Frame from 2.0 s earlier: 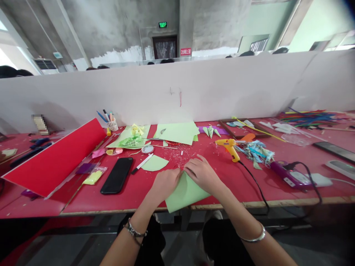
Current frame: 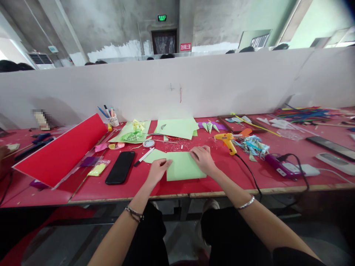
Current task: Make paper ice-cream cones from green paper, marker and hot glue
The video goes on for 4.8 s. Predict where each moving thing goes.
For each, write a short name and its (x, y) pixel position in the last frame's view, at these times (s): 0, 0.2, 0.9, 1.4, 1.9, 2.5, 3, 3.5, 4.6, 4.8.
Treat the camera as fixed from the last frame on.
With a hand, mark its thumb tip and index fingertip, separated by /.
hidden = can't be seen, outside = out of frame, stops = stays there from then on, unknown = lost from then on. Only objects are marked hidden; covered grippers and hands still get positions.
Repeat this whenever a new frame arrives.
folded light green paper sheet: (185, 166) (184, 162) (192, 175) (191, 171) (184, 172) (187, 172) (185, 166) (191, 167) (199, 173) (199, 173)
left hand: (172, 160)/(166, 169) (174, 158)/(164, 167) (177, 167)/(173, 160) (184, 180)/(183, 181) (177, 178)/(172, 173) (172, 167)/(173, 173) (176, 161)/(173, 169) (178, 160)/(177, 171) (180, 163)/(178, 175) (180, 164)/(177, 175)
right hand: (191, 152)/(191, 156) (188, 151)/(190, 150) (187, 157)/(187, 162) (190, 168)/(189, 165) (179, 165)/(180, 166) (179, 159)/(182, 161) (181, 154)/(183, 158) (184, 152)/(187, 158) (198, 157)/(199, 161) (197, 157)/(198, 162)

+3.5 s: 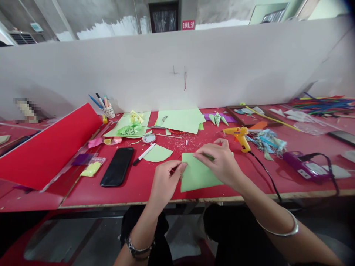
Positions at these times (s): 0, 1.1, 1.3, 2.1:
folded light green paper sheet: (202, 172) (215, 182) (215, 183) (211, 185)
left hand: (187, 163)/(184, 176) (190, 170)/(187, 183) (190, 171)/(186, 183) (179, 173)/(174, 186)
right hand: (194, 154)/(197, 160) (213, 161)/(213, 165) (213, 161)/(212, 166) (219, 163)/(218, 168)

